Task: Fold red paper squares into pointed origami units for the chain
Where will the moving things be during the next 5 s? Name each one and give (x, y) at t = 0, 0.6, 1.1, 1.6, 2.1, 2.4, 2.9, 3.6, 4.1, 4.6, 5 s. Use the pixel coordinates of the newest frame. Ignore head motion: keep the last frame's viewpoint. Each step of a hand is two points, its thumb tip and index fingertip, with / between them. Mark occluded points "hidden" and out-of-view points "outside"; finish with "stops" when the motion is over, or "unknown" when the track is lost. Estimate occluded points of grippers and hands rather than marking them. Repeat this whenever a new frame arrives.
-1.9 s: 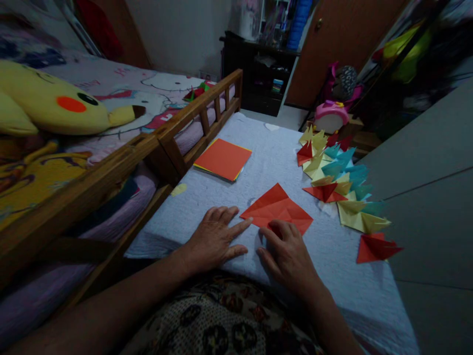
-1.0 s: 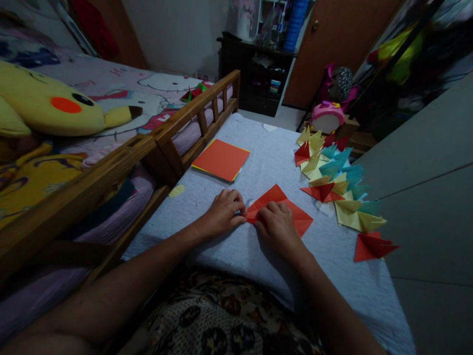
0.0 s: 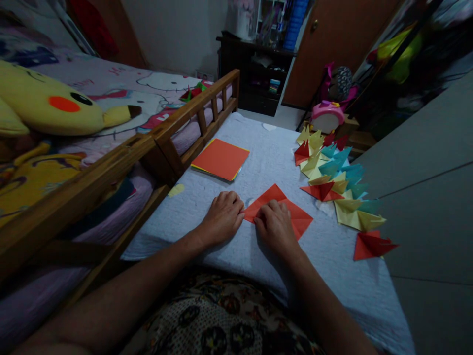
left hand: (243, 214)/(242, 214) (241, 224)/(249, 217) (239, 240)/(244, 221) (242, 226)/(249, 214) (244, 218)/(244, 219) (242, 217)/(243, 219) (237, 220)/(240, 217) (233, 221)/(243, 212) (237, 221)/(242, 216) (241, 220)/(246, 217) (241, 236)/(247, 225)
right hand: (258, 217)/(258, 220) (258, 217)/(258, 217) (258, 217)/(258, 217) (258, 217)/(258, 218) (256, 217)/(257, 218) (255, 218)/(257, 218) (248, 218)/(257, 215) (243, 215)/(255, 212) (260, 218)/(258, 216) (253, 243)/(249, 227) (262, 248)/(260, 230)

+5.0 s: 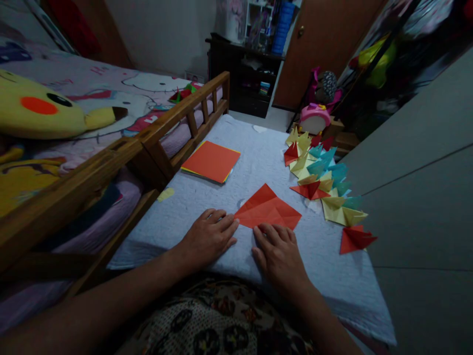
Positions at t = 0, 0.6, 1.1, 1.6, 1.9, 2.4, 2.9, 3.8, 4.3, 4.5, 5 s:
creased red origami paper: (268, 209) (266, 213) (267, 212) (271, 211) (271, 211) (265, 207) (260, 209) (258, 205) stops
left hand: (233, 237)/(239, 226) (226, 236)/(230, 227) (241, 229)/(253, 213) (254, 225)/(263, 218) (245, 211)/(253, 216) (235, 213)/(247, 209) (229, 216)/(232, 219) (231, 215)/(230, 219) (231, 216)/(232, 217) (232, 214)/(232, 216) (232, 209)/(230, 212)
right hand: (254, 247)/(252, 230) (287, 257)/(283, 243) (281, 233)/(285, 214) (277, 235)/(288, 211) (284, 235)/(283, 215) (267, 236)/(262, 234) (267, 236)/(259, 234) (268, 232)/(261, 230) (271, 218)/(269, 224) (272, 217)/(270, 223) (265, 220)/(269, 228)

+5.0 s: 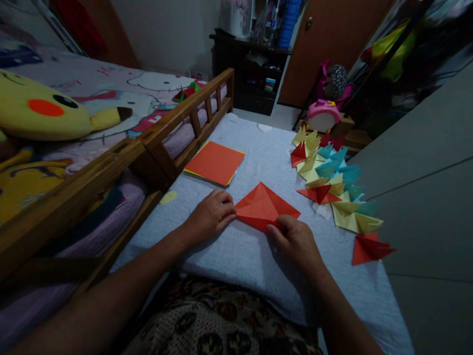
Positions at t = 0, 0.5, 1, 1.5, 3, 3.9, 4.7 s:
left hand: (236, 214)/(234, 216) (236, 220)/(242, 215) (246, 248)/(254, 233) (248, 260)/(254, 230) (247, 260)/(248, 225) (233, 247)/(231, 218) (231, 241)/(232, 218)
right hand: (270, 226)/(275, 234) (270, 223)/(273, 225) stops

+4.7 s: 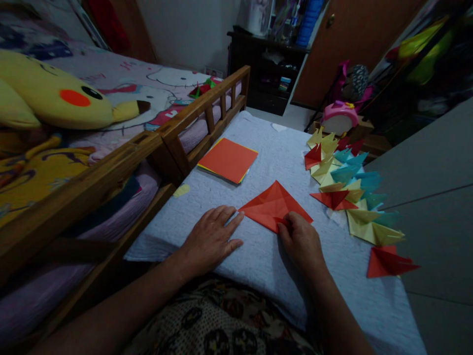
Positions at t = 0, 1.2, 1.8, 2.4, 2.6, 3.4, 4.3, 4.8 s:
left hand: (239, 239)/(242, 217) (240, 240)/(241, 215) (257, 255)/(264, 227) (260, 262)/(266, 227) (260, 263)/(266, 226) (262, 264)/(266, 225) (257, 252)/(260, 224) (242, 239)/(243, 217)
right hand: (282, 224)/(283, 228) (282, 224)/(283, 228) (282, 223)/(283, 227) (283, 221)/(285, 224) (283, 220)/(285, 224) (283, 219)/(289, 213) (273, 242)/(266, 230) (250, 238)/(251, 218)

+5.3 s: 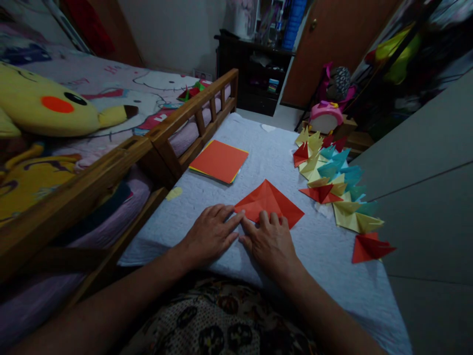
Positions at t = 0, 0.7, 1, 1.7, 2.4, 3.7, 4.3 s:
left hand: (235, 232)/(242, 215) (241, 236)/(248, 218) (240, 235)/(245, 219) (232, 234)/(234, 216) (260, 231)/(273, 216) (239, 218)/(242, 221) (241, 224)/(244, 226)
right hand: (239, 234)/(241, 216) (244, 237)/(248, 217) (254, 243)/(255, 221) (287, 259)/(286, 239) (275, 235)/(274, 233) (279, 238)/(272, 232) (276, 240)/(268, 233)

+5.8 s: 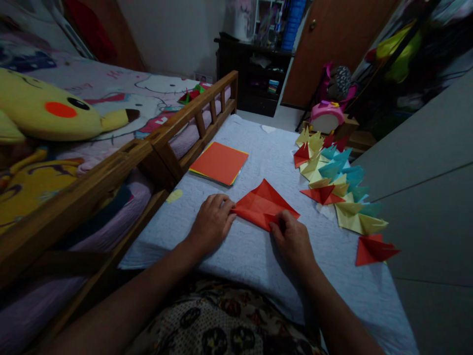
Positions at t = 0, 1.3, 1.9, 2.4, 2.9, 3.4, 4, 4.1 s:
left hand: (234, 214)/(236, 212) (250, 251)/(257, 229) (250, 251)/(258, 227) (250, 249)/(257, 228) (250, 249)/(258, 228) (250, 250)/(257, 228) (240, 227)/(244, 216) (236, 217)/(237, 211)
right hand: (273, 223)/(275, 225) (276, 221)/(280, 210) (277, 221)/(274, 222) (265, 235)/(259, 226) (263, 236)/(258, 224) (263, 236)/(258, 224) (255, 232)/(245, 222) (251, 232)/(243, 221)

